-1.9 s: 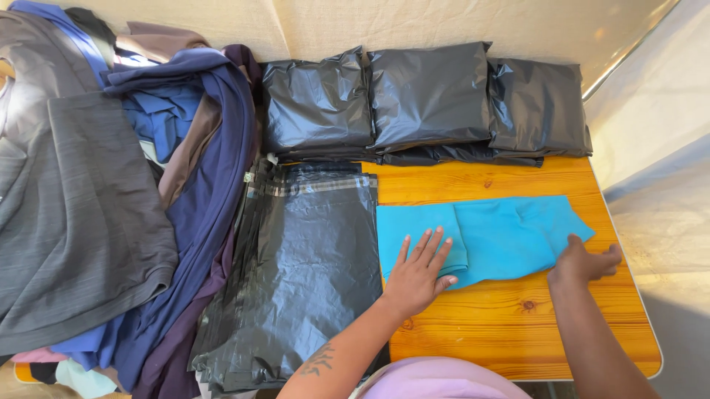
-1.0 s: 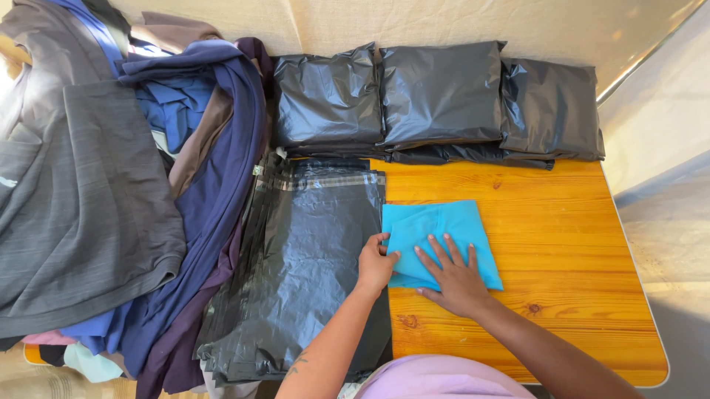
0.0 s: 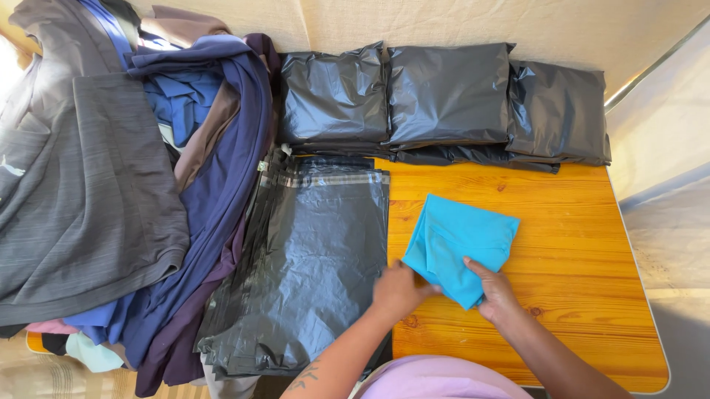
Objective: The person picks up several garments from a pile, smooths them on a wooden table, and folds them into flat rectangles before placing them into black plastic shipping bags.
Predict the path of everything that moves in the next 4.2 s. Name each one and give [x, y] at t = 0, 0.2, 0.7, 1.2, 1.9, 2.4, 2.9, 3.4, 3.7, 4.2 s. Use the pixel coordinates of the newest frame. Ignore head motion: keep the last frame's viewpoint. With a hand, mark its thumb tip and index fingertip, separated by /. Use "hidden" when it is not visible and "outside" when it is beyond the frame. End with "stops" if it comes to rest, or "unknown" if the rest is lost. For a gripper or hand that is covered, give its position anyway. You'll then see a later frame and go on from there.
turquoise garment: [461, 248] [463, 251] [463, 254] [463, 253] [599, 219] [484, 254] [475, 262] [464, 265] [452, 255] [438, 247]
black plastic shipping bag: [324, 267] [324, 267] [324, 267] [331, 270] [392, 271] [372, 278] [361, 271] [357, 256] [348, 234] [339, 234]
left hand: [430, 284]/[410, 271] [390, 269]/[378, 260] [366, 233]/[360, 223] [348, 210]/[351, 209] [450, 271]/[455, 266] [436, 272]/[440, 269] [408, 252]/[405, 241] [426, 255]/[435, 220] [407, 267]/[412, 250] [391, 273]/[381, 271]
right hand: [460, 254]/[475, 257] [462, 255]/[493, 247] [466, 262]/[497, 245] [468, 262]/[497, 245] [598, 214]/[613, 196] [497, 255]/[497, 238] [489, 275]/[488, 251] [470, 274]/[462, 247] [456, 262]/[460, 246] [448, 256]/[448, 232]

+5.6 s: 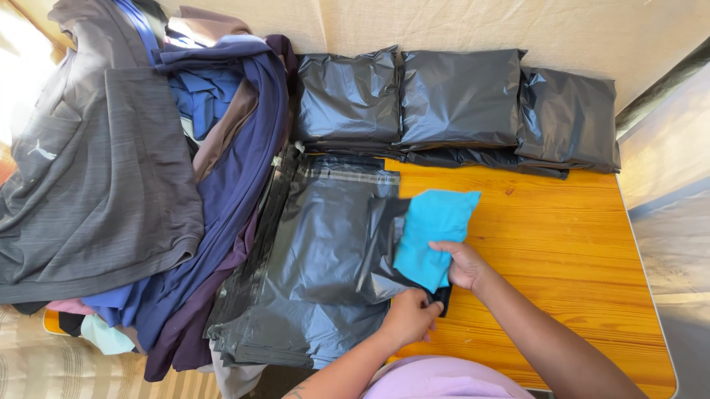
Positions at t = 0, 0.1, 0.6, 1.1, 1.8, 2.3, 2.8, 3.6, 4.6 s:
turquoise garment: [434, 237] [445, 244] [440, 256] [435, 266] [431, 255] [435, 255] [443, 240] [428, 252] hidden
black plastic shipping bag: [357, 248] [354, 251] [343, 255] [361, 242] [370, 228] [369, 227] [365, 251] [358, 252] [377, 237]
left hand: [439, 305]/[429, 320] [439, 302]/[424, 315] [413, 219]/[409, 215] [428, 228]/[421, 235] [433, 328]/[426, 339] [413, 306]/[416, 318] [441, 214]/[432, 202] [428, 233]/[429, 234] [450, 297]/[429, 303]
right hand: [432, 244]/[425, 235] [436, 253]/[431, 245] [434, 252]/[432, 243] [422, 265]/[421, 249] [430, 237]/[421, 244] [429, 243]/[423, 240] [411, 267]/[412, 249] [411, 270]/[404, 244] [416, 269]/[402, 252]

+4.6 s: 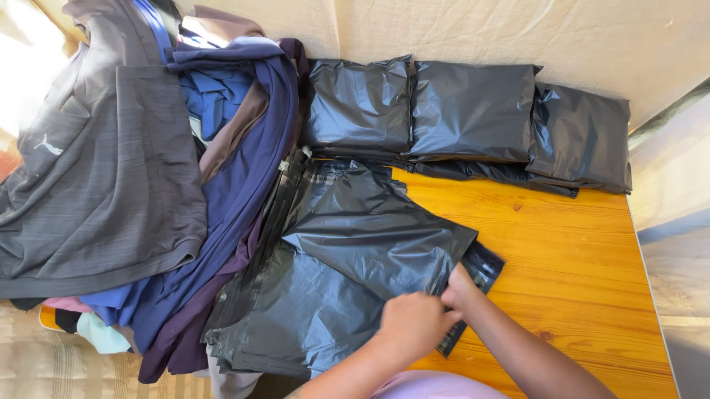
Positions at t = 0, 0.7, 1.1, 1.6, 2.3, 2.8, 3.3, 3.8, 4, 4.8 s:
black plastic shipping bag: [383, 244] [392, 268] [384, 281] [392, 281] [464, 167] [499, 196] [430, 269] [425, 255] [425, 257] [425, 263]
left hand: [457, 312]/[434, 316] [450, 333]/[439, 338] [431, 216]/[421, 215] [418, 226]/[413, 226] [396, 167]/[393, 168] [363, 188]/[361, 187] [385, 221]/[367, 200] [421, 272]/[417, 249] [421, 273]/[417, 249] [372, 193]/[367, 190]
right hand: [421, 279]/[407, 261] [417, 266]/[409, 259] [417, 251]/[414, 248] [455, 318]/[456, 337] [494, 192]/[497, 183] [568, 199]/[573, 187] [476, 242]/[492, 218] [419, 290]/[420, 263] [419, 291]/[420, 263] [473, 196]/[480, 192]

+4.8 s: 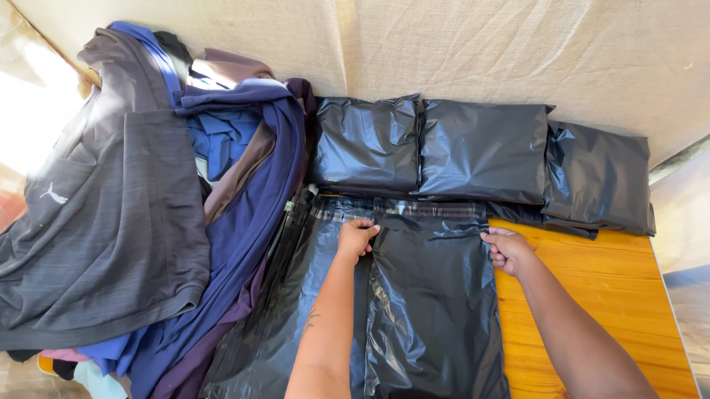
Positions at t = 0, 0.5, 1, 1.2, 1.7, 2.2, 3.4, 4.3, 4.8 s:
black plastic shipping bag: [433, 305] [432, 304] [434, 319] [438, 318] [440, 319] [434, 319] [437, 317] [439, 340] [445, 330]
left hand: [377, 230]/[372, 226] [374, 231]/[374, 225] [380, 240]/[377, 237] [379, 250]/[378, 234] [429, 262]/[421, 240] [382, 258]/[367, 247] [371, 275]/[375, 267] [378, 328]/[379, 320] [387, 314]/[378, 289]
right hand: [481, 234]/[488, 229] [489, 238]/[488, 234] [480, 241]/[479, 242] [478, 257]/[479, 242] [428, 275]/[424, 252] [477, 257]/[498, 245] [487, 282]/[491, 275] [500, 330]/[490, 324] [477, 254]/[483, 265]

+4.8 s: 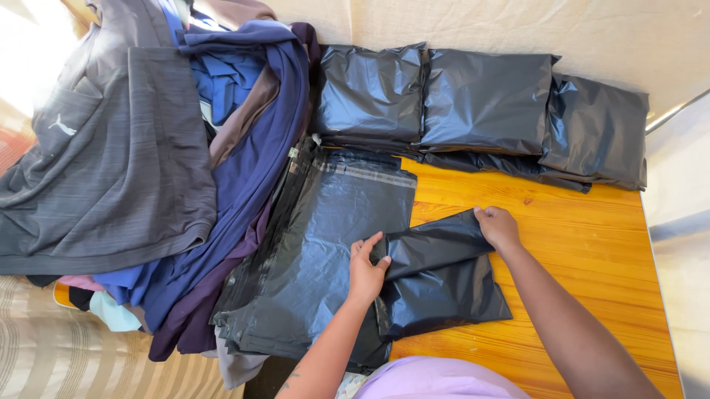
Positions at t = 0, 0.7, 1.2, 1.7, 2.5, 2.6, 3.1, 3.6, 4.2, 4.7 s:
black plastic shipping bag: [440, 276] [435, 275] [440, 285] [442, 276] [455, 260] [455, 260] [491, 87] [458, 77] stops
left hand: [386, 257]/[378, 235] [407, 262]/[405, 232] [387, 302]/[408, 277] [391, 269]/[405, 266] [421, 261]/[399, 231] [429, 261]/[408, 227] [406, 231]/[390, 208] [378, 235]/[364, 222] [219, 192]/[193, 187] [254, 206]/[245, 195]
right hand: [474, 207]/[479, 218] [428, 245]/[419, 230] [473, 280]/[453, 262] [491, 285]/[482, 277] [486, 275]/[459, 287] [484, 268]/[469, 269] [524, 106]/[511, 99] [506, 110]/[485, 127] [504, 228]/[491, 241] [497, 246]/[490, 247]

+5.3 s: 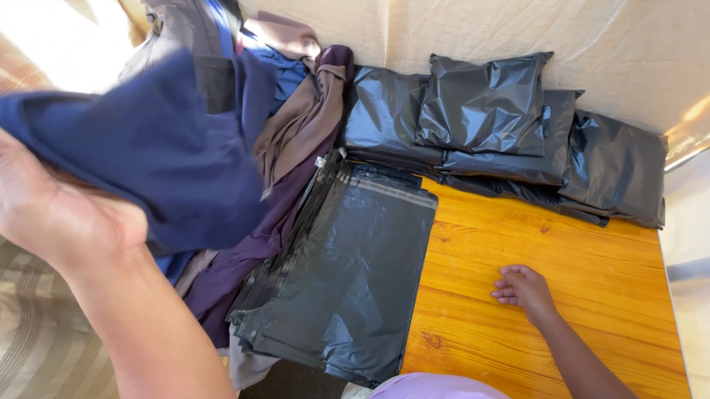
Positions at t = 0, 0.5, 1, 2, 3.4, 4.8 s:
navy blue leggings: [166, 155] [403, 227] [438, 262] [519, 253] [468, 284] [471, 288]
left hand: [3, 122]/[26, 102] [358, 211]/[326, 195] [358, 283]/[350, 252] [295, 200]/[304, 200] [279, 236]/[269, 201] [248, 186]/[246, 182]
right hand: [500, 270]/[499, 270] [506, 279]/[502, 252] [594, 301]/[609, 307] outside [635, 343]/[648, 355] outside

